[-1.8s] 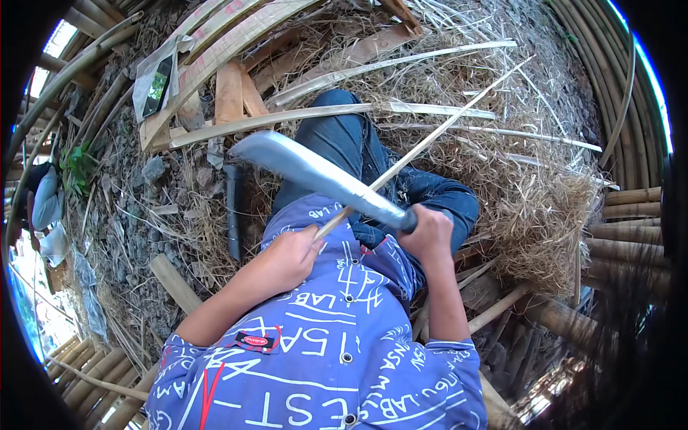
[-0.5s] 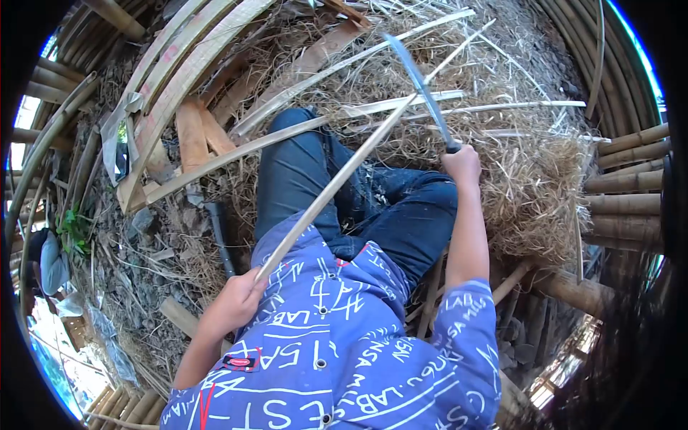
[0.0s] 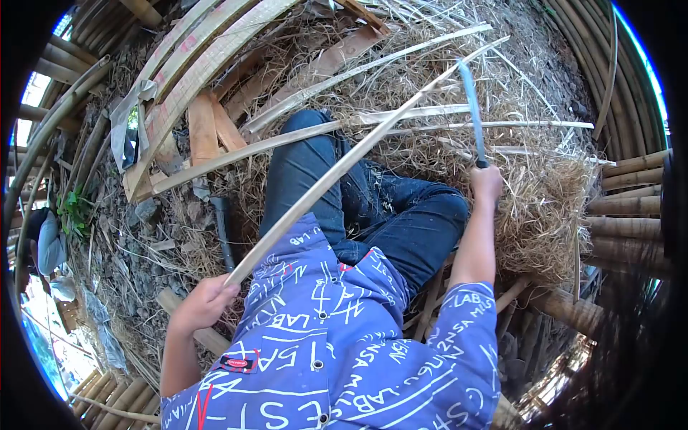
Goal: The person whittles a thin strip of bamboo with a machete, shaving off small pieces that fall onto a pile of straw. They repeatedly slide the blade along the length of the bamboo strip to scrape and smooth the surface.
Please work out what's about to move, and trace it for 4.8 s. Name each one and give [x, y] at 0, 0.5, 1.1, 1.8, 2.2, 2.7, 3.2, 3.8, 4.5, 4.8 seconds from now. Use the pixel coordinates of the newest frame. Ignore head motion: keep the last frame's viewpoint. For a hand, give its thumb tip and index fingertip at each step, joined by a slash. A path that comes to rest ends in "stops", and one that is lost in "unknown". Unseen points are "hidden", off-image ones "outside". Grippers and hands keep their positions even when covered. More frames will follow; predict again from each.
machete with dark handle: [476, 120] [393, 130] [449, 115] [451, 106] [446, 112] [408, 122] [451, 98] [447, 115] [273, 234] [284, 235]
long thin bamboo strip: [363, 146] [378, 136] [383, 148] [380, 140] [378, 147] [373, 138] [377, 133] [387, 139] [395, 176] [395, 185]
left hand: [235, 285]/[235, 292] [247, 268]/[243, 275] [250, 284]/[251, 293] [250, 283]/[247, 294] [241, 287]/[238, 299] [236, 281]/[234, 293] [236, 278]/[230, 289] [246, 273]/[239, 286] [314, 282]/[310, 282] [326, 292]/[324, 284]
right hand: [479, 165]/[485, 170] [432, 187]/[437, 182] [460, 160]/[468, 161] [464, 152]/[469, 152] [456, 161]/[466, 161] [443, 166]/[447, 161] [463, 143]/[469, 144] [468, 160]/[473, 157] [358, 256]/[363, 245] [357, 271]/[365, 259]

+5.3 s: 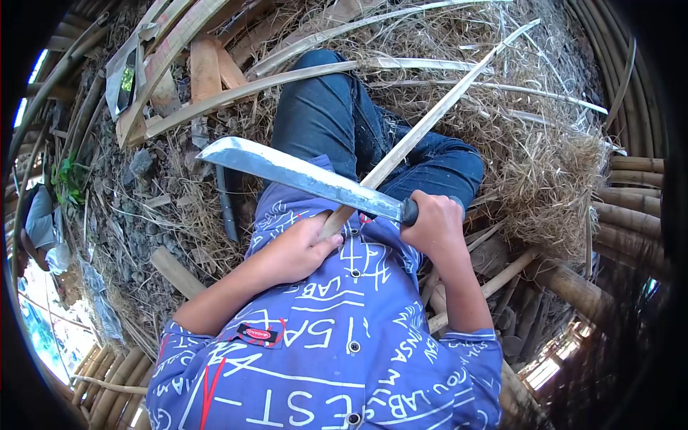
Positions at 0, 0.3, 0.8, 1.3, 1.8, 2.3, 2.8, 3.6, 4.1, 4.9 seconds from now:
machete with dark handle: [317, 181] [368, 157] [353, 155] [358, 144] [341, 164] [377, 128] [395, 99] [449, 74] [466, 62] [506, 74]
long thin bamboo strip: [426, 125] [425, 124] [423, 124] [424, 121] [430, 118] [437, 114] [451, 94] [449, 81] [456, 77] [464, 84]
left hand: [341, 238]/[343, 226] [341, 237]/[340, 227] [340, 224]/[337, 227] [340, 219]/[335, 225] [341, 222]/[334, 227] [341, 220]/[335, 226] [335, 218]/[330, 221] [326, 210]/[327, 212] [324, 209]/[322, 211] [329, 208]/[329, 210]
right hand: [409, 216]/[414, 207] [442, 208]/[450, 196] [432, 207]/[440, 196] [431, 197]/[439, 188] [428, 201]/[432, 193] [448, 176]/[453, 171] [447, 160]/[452, 153] [481, 128]/[485, 124] [488, 120]/[490, 117] [498, 120]/[502, 123]

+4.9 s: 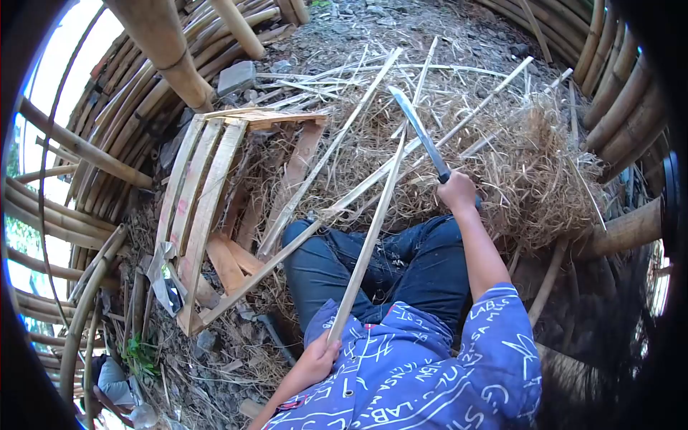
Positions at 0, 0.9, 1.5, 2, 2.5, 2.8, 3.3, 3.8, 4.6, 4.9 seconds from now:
machete with dark handle: [426, 140] [371, 224] [340, 278] [400, 203] [363, 232] [316, 318] [397, 197] [345, 253] [341, 303] [362, 276]
long thin bamboo strip: [388, 193] [374, 223] [377, 243] [373, 239] [372, 242] [378, 236] [376, 245] [374, 244] [375, 257] [373, 255]
left hand: [338, 338]/[342, 338] [332, 335]/[334, 350] [354, 344]/[350, 358] [354, 345]/[351, 357] [353, 343]/[352, 354] [355, 344]/[355, 351] [355, 346]/[358, 348] [353, 345]/[356, 346] [356, 346]/[358, 341] [354, 345]/[356, 341]
right hand: [445, 182]/[451, 181] [401, 282]/[407, 280] [398, 303]/[404, 296] [444, 228]/[451, 225] [408, 274]/[414, 268] [383, 325]/[390, 314] [437, 228]/[446, 224] [401, 287]/[406, 281] [410, 301]/[416, 289] [429, 281]/[433, 272]

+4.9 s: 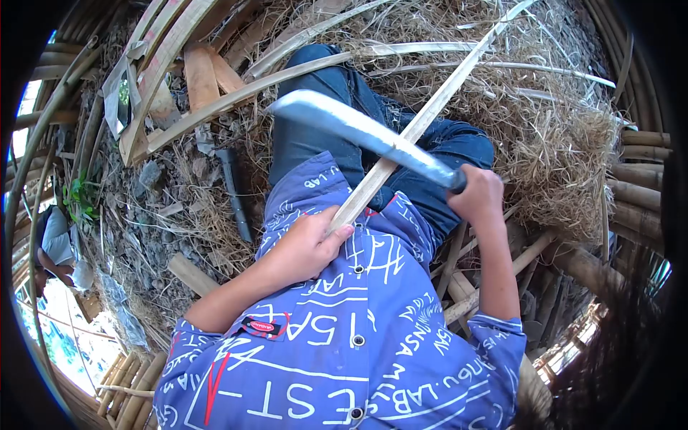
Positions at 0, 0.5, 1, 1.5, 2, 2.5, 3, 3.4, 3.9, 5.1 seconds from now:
machete with dark handle: [378, 139] [407, 115] [419, 89] [442, 80] [450, 70] [388, 83] [435, 74] [280, 160] [334, 148] [383, 103]
long thin bamboo strip: [425, 117] [429, 102] [423, 114] [422, 119] [421, 113] [397, 116] [422, 88] [430, 112] [423, 114] [432, 88]
left hand: [351, 225]/[350, 218] [358, 217]/[350, 220] [354, 219]/[352, 221] [345, 226]/[342, 228] [341, 224]/[342, 218] [323, 222]/[319, 222] [321, 191]/[310, 187] [348, 210]/[346, 204] [342, 205]/[334, 202] [332, 196]/[325, 198]
right hand: [455, 184]/[462, 177] [461, 177]/[471, 174] [473, 140]/[481, 137] [477, 138]/[482, 137] [481, 128]/[487, 128] [452, 134]/[456, 127] [440, 151]/[446, 155] [368, 211]/[380, 202] [412, 190]/[423, 183] [445, 150]/[453, 147]

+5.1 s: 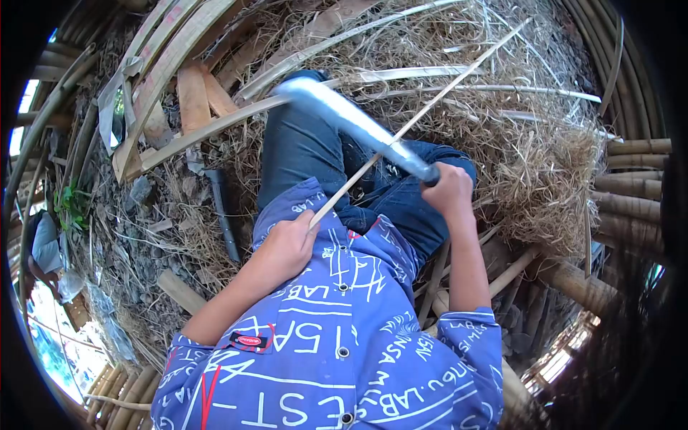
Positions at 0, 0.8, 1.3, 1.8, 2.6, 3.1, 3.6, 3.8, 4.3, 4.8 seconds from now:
machete with dark handle: [368, 131] [359, 125] [353, 137] [350, 134] [369, 106] [354, 107] [403, 82] [397, 72] [406, 84] [335, 118]
long thin bamboo strip: [415, 119] [397, 115] [397, 116] [394, 113] [388, 112] [369, 105] [362, 107] [359, 98] [362, 98] [366, 95]
left hand: [318, 223]/[312, 224] [278, 234]/[274, 236] [269, 246]/[263, 247] [262, 244]/[259, 245] [257, 245]/[253, 247] [253, 256]/[254, 264] [246, 263]/[251, 271] [245, 257]/[247, 268] [243, 254]/[247, 264] [245, 248]/[250, 261]
right hand: [427, 177]/[435, 173] [422, 173]/[429, 166] [415, 176]/[425, 167] [417, 171]/[422, 163] [415, 165]/[421, 157] [408, 154]/[412, 149] [434, 136]/[438, 132] [422, 136]/[428, 132] [417, 133]/[419, 137] [397, 157]/[402, 147]

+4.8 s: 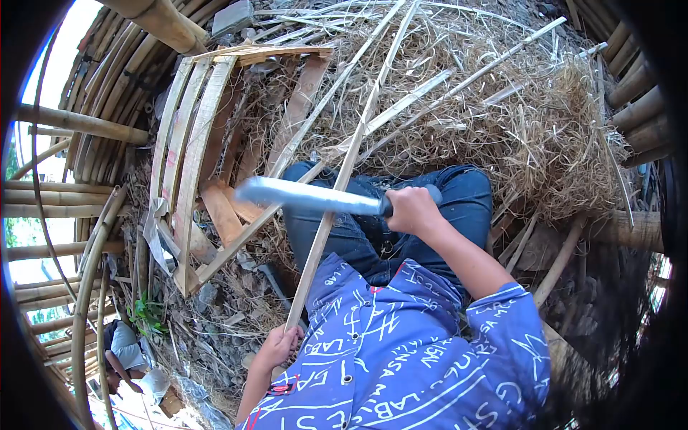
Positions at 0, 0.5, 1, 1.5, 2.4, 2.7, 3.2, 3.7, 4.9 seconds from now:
machete with dark handle: [328, 200] [371, 114] [370, 113] [372, 116] [359, 146] [392, 98] [399, 93] [357, 150] [329, 248]
long thin bamboo strip: [348, 164] [351, 159] [350, 164] [354, 166] [348, 165] [355, 165] [358, 162] [351, 158] [373, 201]
left hand: [295, 325]/[302, 333] [295, 332]/[299, 343] [292, 331]/[297, 345] [299, 331]/[299, 346] [296, 324]/[296, 341] [299, 333]/[298, 348] [300, 334]/[300, 348] [292, 323]/[291, 341] [360, 284]/[357, 306]
right hand: [394, 209]/[396, 198] [417, 156]/[421, 151] [415, 154]/[419, 147] [422, 146]/[424, 137] [407, 183]/[414, 177] [441, 130]/[444, 127] [403, 142]/[406, 148] [401, 196]/[406, 191] [394, 273]/[398, 264]

